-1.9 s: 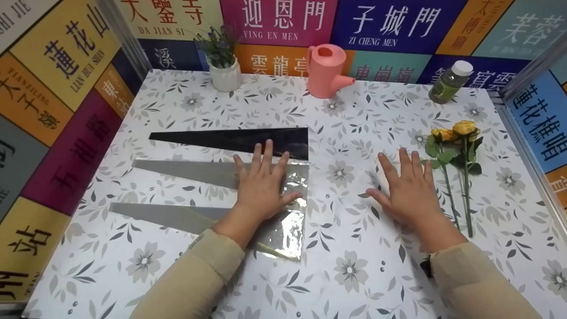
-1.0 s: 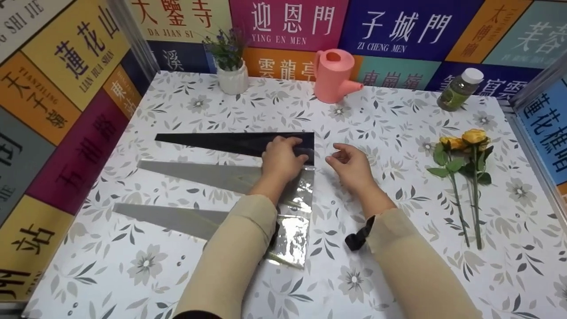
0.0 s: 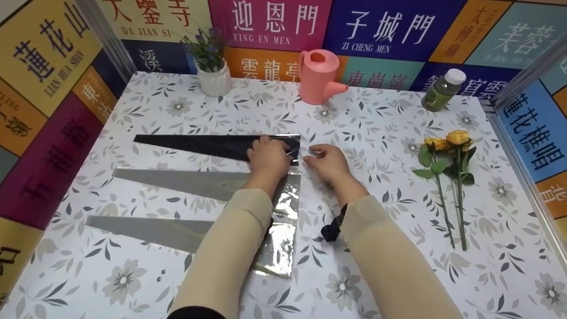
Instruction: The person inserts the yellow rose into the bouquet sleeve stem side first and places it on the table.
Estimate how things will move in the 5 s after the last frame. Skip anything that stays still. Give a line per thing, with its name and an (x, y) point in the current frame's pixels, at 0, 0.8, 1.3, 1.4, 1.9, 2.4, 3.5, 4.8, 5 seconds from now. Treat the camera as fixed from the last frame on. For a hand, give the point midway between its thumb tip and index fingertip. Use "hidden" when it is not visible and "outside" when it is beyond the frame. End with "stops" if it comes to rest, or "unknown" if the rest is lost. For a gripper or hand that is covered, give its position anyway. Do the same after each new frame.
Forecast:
left hand: (295, 148) (298, 142) (301, 137) (301, 138) (292, 141) (298, 139) (298, 141) stops
right hand: (313, 150) (305, 146) (306, 152) (305, 153) (306, 147) (307, 140) (337, 145) (467, 182) (467, 184)

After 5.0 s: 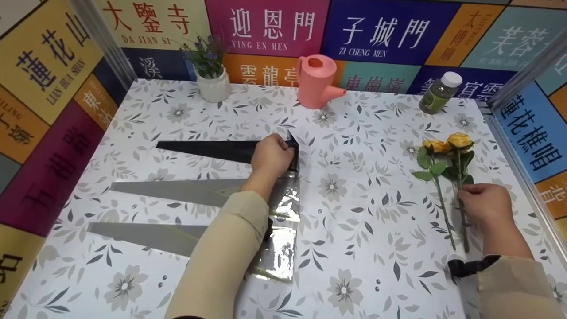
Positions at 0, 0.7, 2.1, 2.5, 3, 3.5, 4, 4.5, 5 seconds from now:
black bouquet sleeve: (236, 152) (236, 151) (236, 151) (238, 151) (239, 151) (241, 152) (242, 152) (246, 154) (248, 155)
yellow rose with large bloom: (459, 173) (459, 154) (372, 97) (358, 97) (352, 105) (349, 101) (351, 110) (350, 114) (350, 116)
left hand: (294, 146) (294, 146) (301, 148) (303, 147) (306, 145) (307, 143) (309, 143) (313, 141) (315, 141)
right hand: (466, 186) (464, 166) (359, 114) (342, 112) (339, 117) (339, 116) (337, 120) (335, 125) (336, 125)

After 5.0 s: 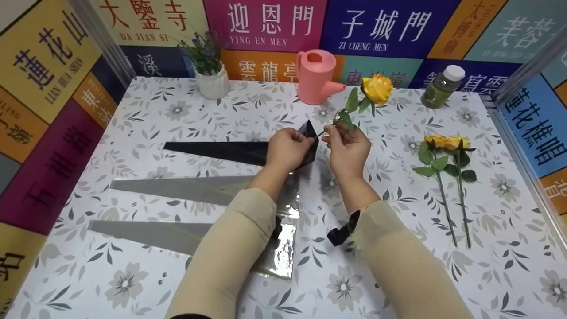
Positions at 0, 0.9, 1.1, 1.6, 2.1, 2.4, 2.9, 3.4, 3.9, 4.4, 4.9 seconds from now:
yellow rose with large bloom: (349, 112) (341, 120) (339, 122) (340, 123) (340, 124) (333, 125) (335, 128) (328, 135) (324, 137) (320, 139) (313, 140)
right hand: (335, 121) (329, 127) (328, 127) (335, 124) (352, 118) (364, 115) (371, 120) (364, 126) (359, 128) (356, 136) (348, 137)

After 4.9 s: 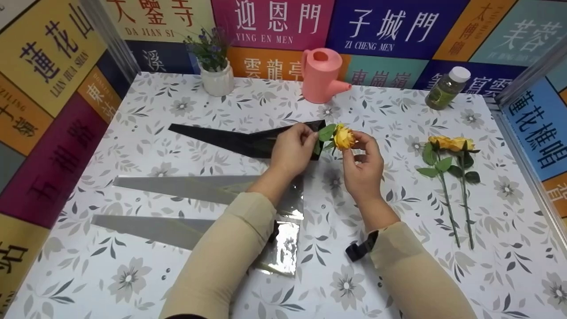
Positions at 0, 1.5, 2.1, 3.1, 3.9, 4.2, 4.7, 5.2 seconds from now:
black bouquet sleeve: (252, 144) (254, 142) (256, 140) (255, 143) (242, 142) (235, 142) stops
yellow rose with large bloom: (319, 138) (321, 142) (322, 143) (324, 146) (292, 144) (281, 145) stops
left hand: (320, 132) (323, 133) (324, 131) (328, 134) (288, 134) (280, 138) (278, 139) (292, 150)
right hand: (353, 136) (334, 142) (331, 142) (333, 143) (323, 145) (312, 146) (312, 150) (318, 152)

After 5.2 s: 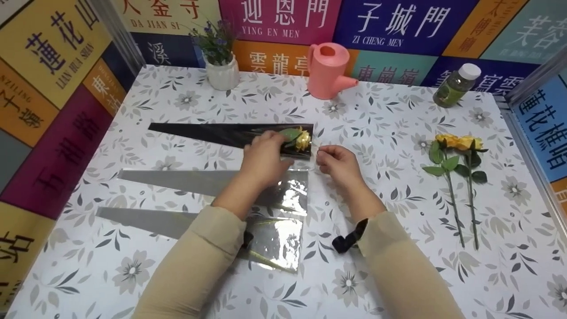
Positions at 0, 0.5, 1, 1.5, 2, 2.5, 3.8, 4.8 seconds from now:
grey translucent bouquet sleeve: (214, 183) (221, 185) (225, 182) (234, 185) (230, 182) (228, 182) (232, 180) (233, 180)
left hand: (297, 146) (306, 191) (304, 189) (321, 178) (320, 171) (320, 173) (321, 171) (318, 175)
right hand: (323, 149) (338, 167) (330, 175) (320, 182) (321, 184) stops

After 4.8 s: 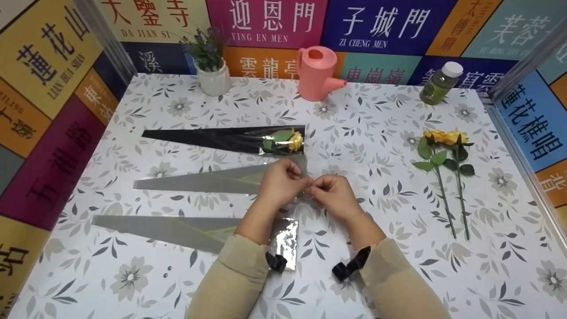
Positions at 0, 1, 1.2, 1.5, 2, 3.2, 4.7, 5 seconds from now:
yellow rose with light green leaves: (437, 166) (437, 166) (437, 166) (437, 166) (437, 166) (434, 166) (428, 136) (417, 138)
left hand: (311, 174) (300, 168) stops
right hand: (313, 187) (318, 178) (320, 175) (373, 154) (444, 155) (443, 173) (424, 149) (411, 147)

